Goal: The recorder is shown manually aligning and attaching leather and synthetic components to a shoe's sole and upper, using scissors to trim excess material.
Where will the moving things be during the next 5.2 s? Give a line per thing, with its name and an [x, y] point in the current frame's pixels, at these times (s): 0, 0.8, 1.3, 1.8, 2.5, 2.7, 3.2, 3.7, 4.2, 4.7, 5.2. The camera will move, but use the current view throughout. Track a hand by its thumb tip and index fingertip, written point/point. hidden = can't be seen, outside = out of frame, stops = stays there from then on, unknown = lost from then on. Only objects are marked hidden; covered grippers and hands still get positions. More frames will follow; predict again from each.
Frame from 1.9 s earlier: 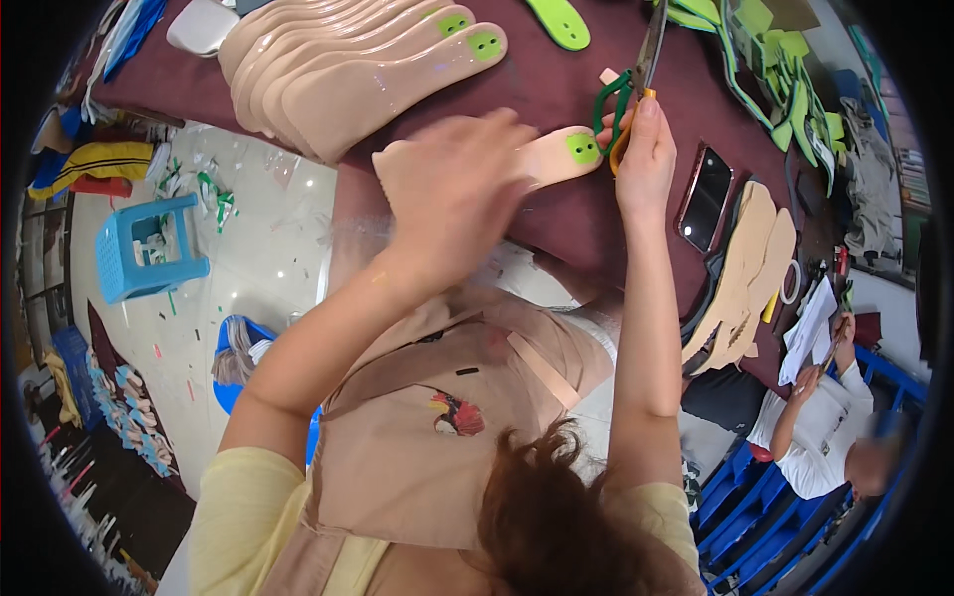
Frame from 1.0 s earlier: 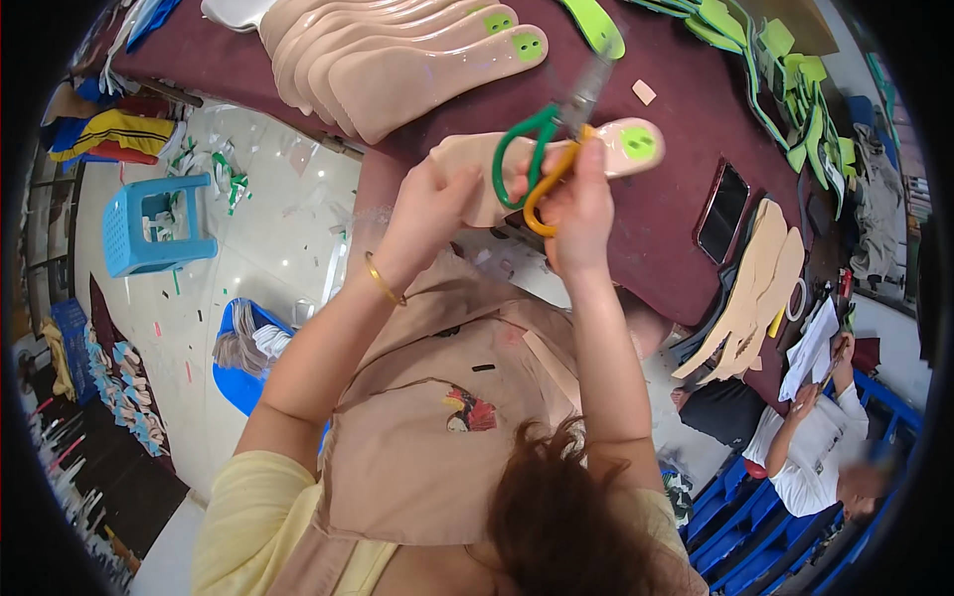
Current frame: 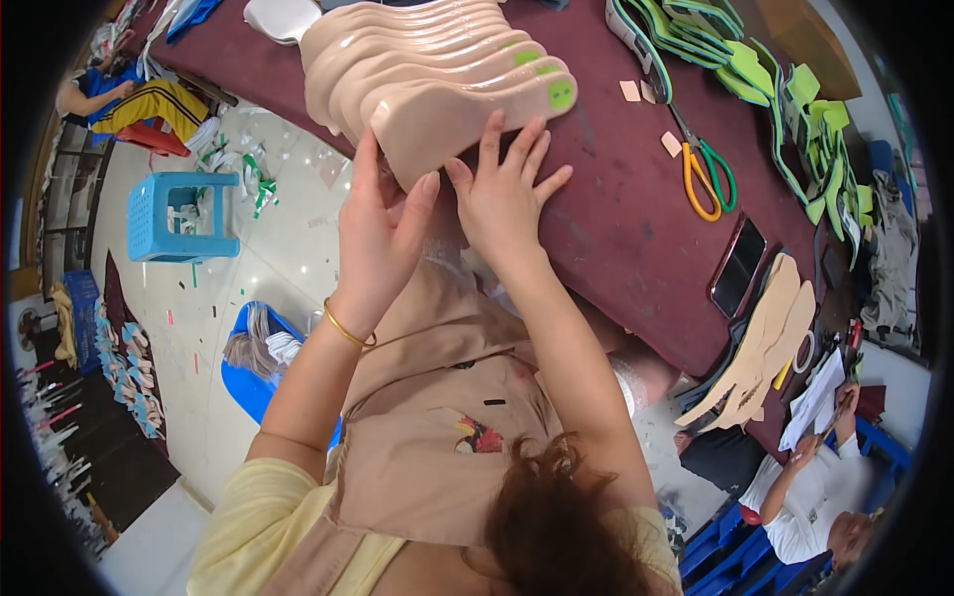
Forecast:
left hand: [440, 180]/[386, 121] [513, 147]/[496, 98] [570, 249]/[575, 223] [551, 226]/[562, 241] [550, 206]/[524, 143] [552, 207]/[526, 141] [553, 208]/[523, 140] [539, 158]/[512, 129] [528, 174]/[518, 145] [528, 183]/[526, 157] [528, 187]/[531, 164]
right hand: [452, 165]/[501, 114] [497, 187]/[514, 151] [505, 189]/[517, 163] [565, 219]/[530, 193] [463, 80]/[471, 58] [455, 80]/[471, 59] [417, 60]/[448, 17] [603, 145]/[621, 118] [659, 292]/[668, 286] stops

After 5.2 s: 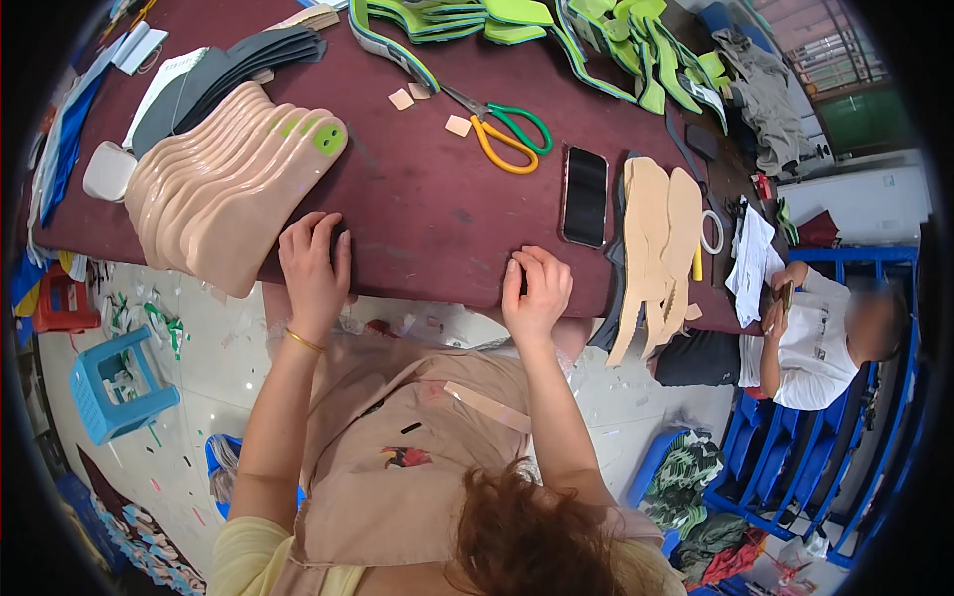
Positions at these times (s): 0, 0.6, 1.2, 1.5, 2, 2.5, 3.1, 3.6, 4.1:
glossy beige covered insole with green heel: [270, 195] [270, 195] [281, 209] [280, 213] [273, 228] [274, 228] [245, 214] [256, 199] [256, 199]
stack of glossy beige insoles: [216, 159] [216, 159] [233, 174] [236, 185] [238, 194] [235, 195] [214, 175] [210, 161] [210, 161]
left hand: [343, 236]/[335, 216] [351, 259]/[343, 237] [222, 148]/[202, 130] [234, 151]/[215, 132] [241, 153]/[220, 136] [240, 151]/[229, 126] [232, 133]/[229, 102] [679, 588]/[692, 560] [601, 355]/[610, 337]
right hand: [514, 264]/[518, 256] [520, 254]/[523, 241] [315, 196]/[294, 151] [314, 193]/[299, 156] [290, 216]/[261, 135] [288, 212]/[256, 135] [268, 227]/[235, 175] [585, 219]/[583, 192] [663, 226]/[675, 219]

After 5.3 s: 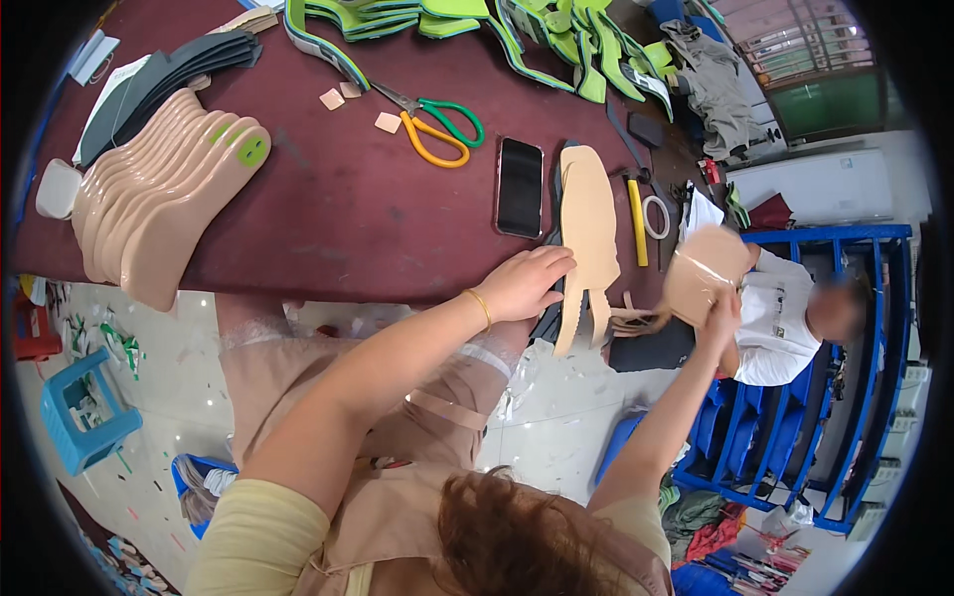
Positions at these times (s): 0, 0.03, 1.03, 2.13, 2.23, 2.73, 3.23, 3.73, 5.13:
beige leather cutout piece: [704, 280] [715, 296] [644, 246] stops
beige leather cutout piece: [589, 219] [589, 219] [585, 214] [747, 446] [765, 467] [333, 205] [296, 197] [269, 231] [269, 231]
green insole board with white printed underside: [319, 45] [319, 45] [319, 45] [319, 45] [319, 45] [319, 45] [327, 6] [401, 163] [284, 252]
left hand: [562, 299]/[578, 266] [562, 299]/[578, 266] [565, 266]/[545, 272] [587, 260]/[589, 222] [587, 266]/[590, 223] [354, 187]/[378, 175] [322, 182]/[269, 153] [380, 298]/[355, 264] [270, 244]/[330, 224]
right hand: [715, 285]/[712, 280] [728, 298]/[724, 293] [563, 212]/[579, 214] [774, 465]/[773, 458] [787, 476]/[787, 467] [372, 216]/[381, 198] [357, 38]/[369, 35] [426, 256]/[408, 241] [335, 394]/[329, 382]

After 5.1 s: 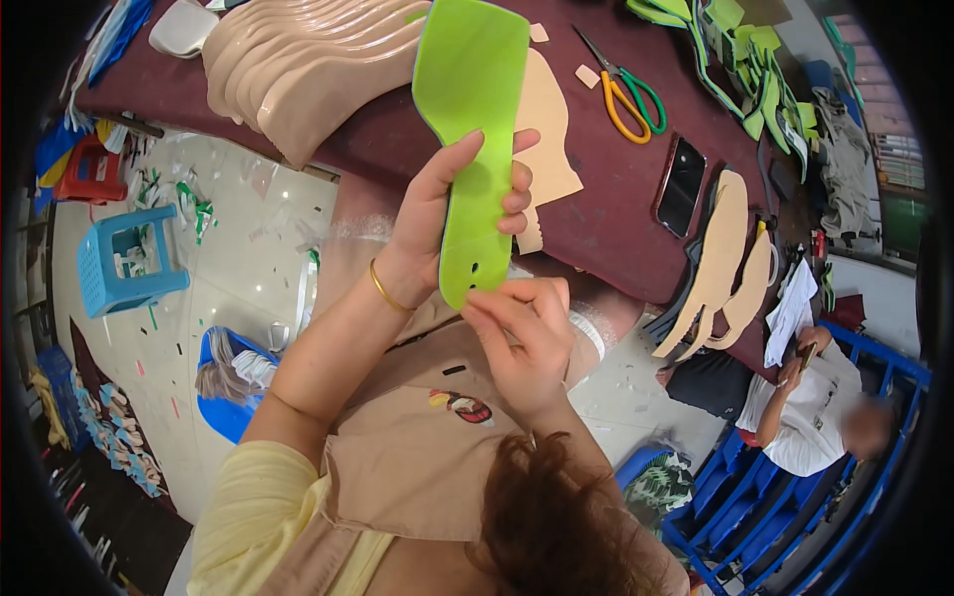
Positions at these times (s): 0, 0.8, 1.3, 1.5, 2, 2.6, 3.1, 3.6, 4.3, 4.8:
beige leather cutout piece: [543, 137] [543, 137] [543, 137] [530, 129] [538, 195] [527, 217] [487, 223] [470, 240] [543, 221] [552, 178]
green insole board with white printed underside: [477, 149] [520, 153] [608, 243] [591, 253] [587, 249] [579, 245] [541, 232] [523, 254] [575, 244] [569, 227]
left hand: [474, 134]/[534, 142] [496, 151]/[512, 130] [488, 112]/[462, 106] [505, 92]/[470, 77] [518, 155]/[569, 156] [516, 156]/[576, 161] [532, 158]/[561, 154] [517, 154]/[548, 165] [531, 232]/[544, 234] [539, 221]/[548, 223]
right hand: [471, 313]/[477, 298] [516, 306]/[528, 276] [639, 264]/[627, 227] [624, 274]/[610, 237] [605, 284]/[603, 241] [592, 276]/[593, 235] [595, 259]/[608, 231] [555, 268]/[539, 246] [632, 216]/[600, 182] [622, 213]/[598, 175]

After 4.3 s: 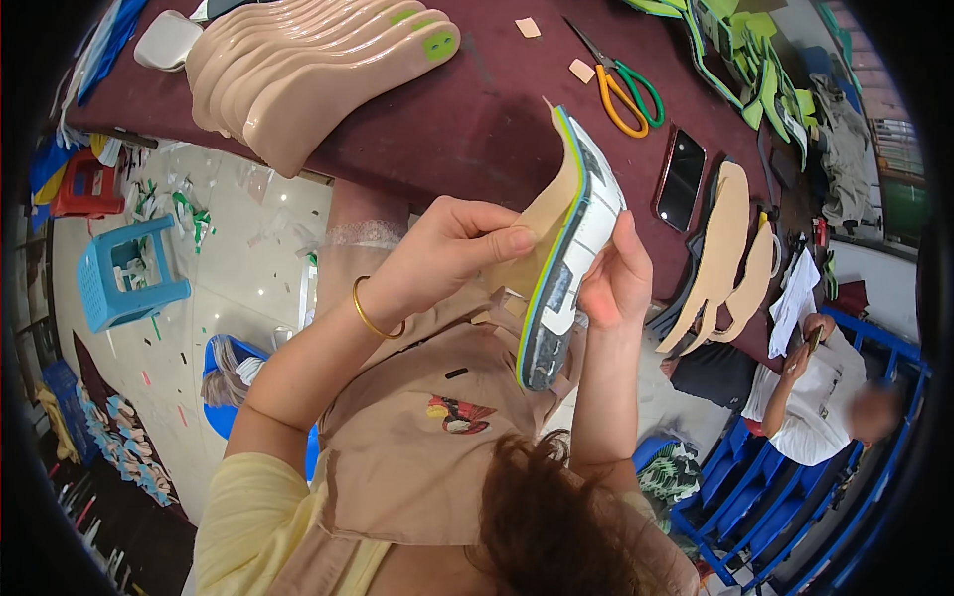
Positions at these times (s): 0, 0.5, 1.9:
beige leather cutout piece: [540, 231] [547, 187] [470, 187]
green insole board with white printed underside: [574, 246] [567, 229] [529, 209]
left hand: [529, 237]/[542, 238] [536, 227]/[546, 227] [507, 128]/[555, 148]
right hand: [632, 216]/[598, 181] [622, 214]/[596, 173] [529, 236]/[528, 198]

